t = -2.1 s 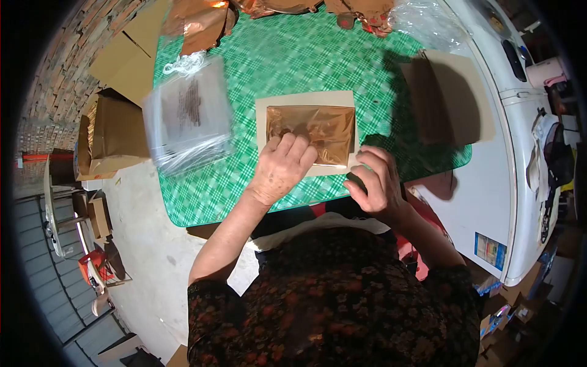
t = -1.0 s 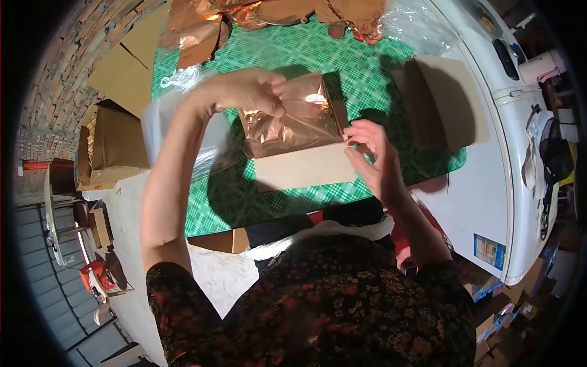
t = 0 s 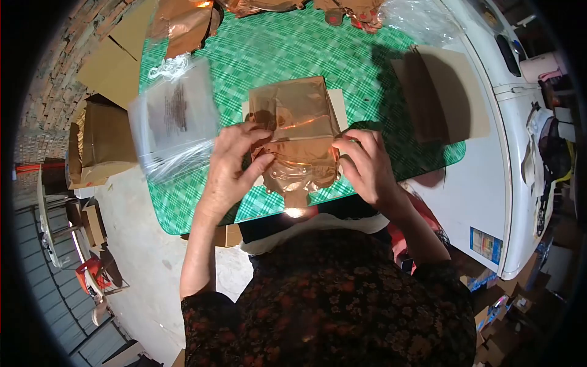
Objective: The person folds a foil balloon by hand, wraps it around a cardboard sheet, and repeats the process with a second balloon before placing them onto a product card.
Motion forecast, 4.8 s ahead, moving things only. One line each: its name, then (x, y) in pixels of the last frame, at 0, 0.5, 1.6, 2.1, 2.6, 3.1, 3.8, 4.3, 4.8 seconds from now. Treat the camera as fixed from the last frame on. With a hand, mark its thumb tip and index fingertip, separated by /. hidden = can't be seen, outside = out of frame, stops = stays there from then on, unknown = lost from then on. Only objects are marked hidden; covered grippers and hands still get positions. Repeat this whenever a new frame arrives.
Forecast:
copper foil balloon: (295, 139) (297, 139) (296, 138) (292, 136) (293, 136) (295, 136) (294, 137) (295, 129) (277, 107)
left hand: (268, 159)/(265, 133) (293, 154)/(291, 119) (285, 143)/(286, 110) (259, 90)/(271, 71) (257, 100)/(272, 77) (248, 113)/(268, 83) (255, 143)/(276, 111) (262, 108)/(265, 97) (231, 62)/(214, 59)
right hand: (347, 160)/(338, 142) (354, 151)/(342, 134) (346, 124)/(332, 108) (335, 125)/(321, 111) (330, 122)/(317, 107) (331, 119)/(318, 107) (331, 117)/(319, 101) (335, 119)/(326, 98) (332, 130)/(324, 101)

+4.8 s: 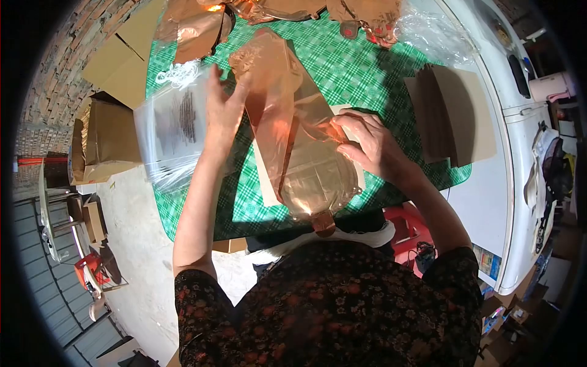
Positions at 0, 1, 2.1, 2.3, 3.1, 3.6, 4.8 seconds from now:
left hand: (243, 74)/(225, 68) (322, 137)/(335, 122) (314, 136)/(323, 124) (315, 135)/(322, 123) (311, 136)/(317, 126) (314, 137)/(315, 129) (331, 139)/(325, 102)
right hand: (343, 149)/(338, 121) (349, 160)/(355, 142) (348, 166)/(353, 146) (330, 196)/(334, 170) (328, 202)/(342, 172) (329, 199)/(339, 172) (328, 201)/(338, 169)

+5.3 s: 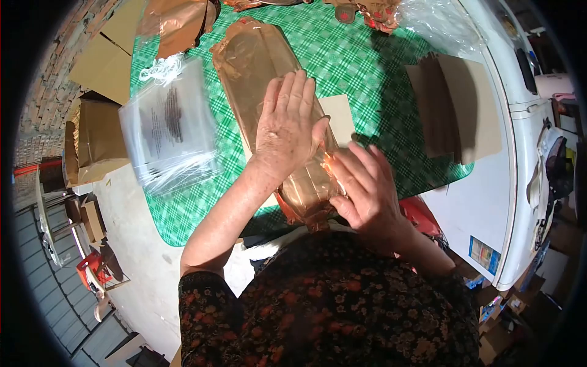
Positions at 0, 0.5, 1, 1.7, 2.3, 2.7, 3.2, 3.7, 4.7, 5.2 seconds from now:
copper foil balloon: (280, 119) (280, 126) (278, 134) (274, 133) (275, 129) (273, 129) (272, 128) (274, 128) (275, 131) (277, 133)
left hand: (323, 121)/(308, 79) (317, 118)/(307, 82) (241, 176)/(243, 149) (262, 186)/(253, 157) (263, 188)/(253, 161) (289, 188)/(258, 163) (273, 172)/(263, 169) (280, 165)/(272, 167) (271, 191)/(270, 169) (281, 225)/(283, 196)
right hand: (333, 199)/(335, 159) (307, 100)/(303, 85) (286, 120)/(290, 111) (276, 132)/(290, 116) (277, 132)/(291, 128) (291, 124)/(291, 116) (276, 131)/(287, 120) (281, 130)/(290, 124) stops

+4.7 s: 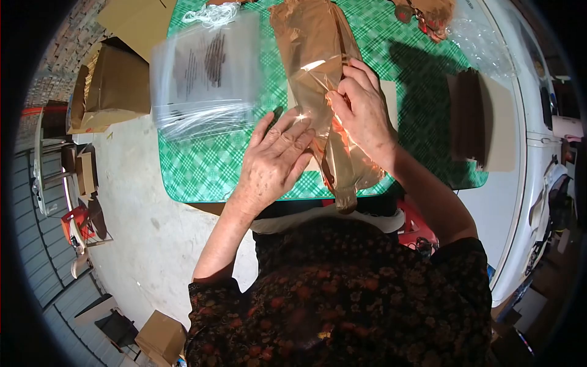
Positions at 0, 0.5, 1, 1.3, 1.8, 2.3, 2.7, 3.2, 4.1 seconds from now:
copper foil balloon: (326, 97) (327, 99) (325, 92) (326, 89) (331, 90) (331, 87) (329, 80) (332, 83) (334, 82)
left hand: (308, 155)/(312, 133) (310, 193)/(319, 163) (337, 119)/(326, 75) (339, 123)/(330, 80) (342, 124)/(341, 84) stops
right hand: (331, 95)/(341, 92) (331, 95)/(341, 94) (333, 96)/(343, 95) (338, 92)/(343, 84) (363, 74)/(355, 58) (341, 91)/(335, 59) (321, 26)/outside (304, 17)/(318, 3) (317, 19)/outside

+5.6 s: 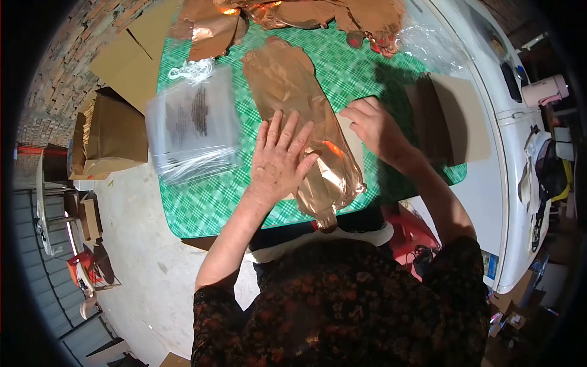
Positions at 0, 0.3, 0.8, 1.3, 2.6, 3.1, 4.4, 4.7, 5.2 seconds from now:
copper foil balloon: (304, 128) (310, 136) (313, 143) (313, 143) (319, 141) (318, 144) (311, 136) (311, 138) (302, 91)
cardboard product card printed FALL: (315, 155) (317, 168) (322, 197) (337, 213) (315, 78) (303, 92) (302, 91) (302, 92) (302, 97)
left hand: (315, 157)/(310, 122) (317, 166)/(316, 132) (320, 170)/(318, 138) (320, 170)/(317, 138) (322, 171)/(318, 137) (320, 168)/(310, 130) (301, 122)/(308, 101) (301, 122)/(308, 101) (283, 98)/(284, 88)
right hand: (354, 127)/(344, 117) (364, 143)/(353, 131) (370, 207)/(360, 184) (385, 215)/(385, 213) (356, 88)/(353, 89) (343, 94)/(350, 87) (335, 209)/(326, 198) (339, 212)/(327, 200) (325, 71)/(316, 71)

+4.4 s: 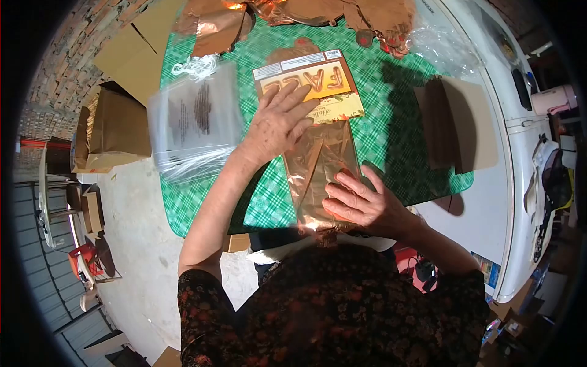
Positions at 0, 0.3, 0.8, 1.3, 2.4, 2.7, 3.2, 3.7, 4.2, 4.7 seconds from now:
copper foil balloon: (317, 138) (317, 139) (308, 91) (306, 89) (313, 149) (317, 150) (315, 148) (315, 154) (314, 155) (315, 130)
left hand: (306, 122)/(315, 101) (306, 122)/(315, 101) (289, 98)/(290, 86) (278, 77)/(277, 97) (282, 165)/(294, 132) (290, 165)/(301, 140) (292, 169)/(302, 139) (293, 175)/(302, 148) (293, 168)/(302, 141) (283, 117)/(283, 121)
right hand: (340, 213)/(331, 202) (343, 217)/(331, 204) (333, 70)/(324, 70) (326, 34)/(316, 53) (352, 155)/(336, 132) (353, 156)/(341, 137) (349, 157)/(341, 143) (348, 162)/(342, 153) (345, 158)/(333, 146) (332, 106)/(325, 107)

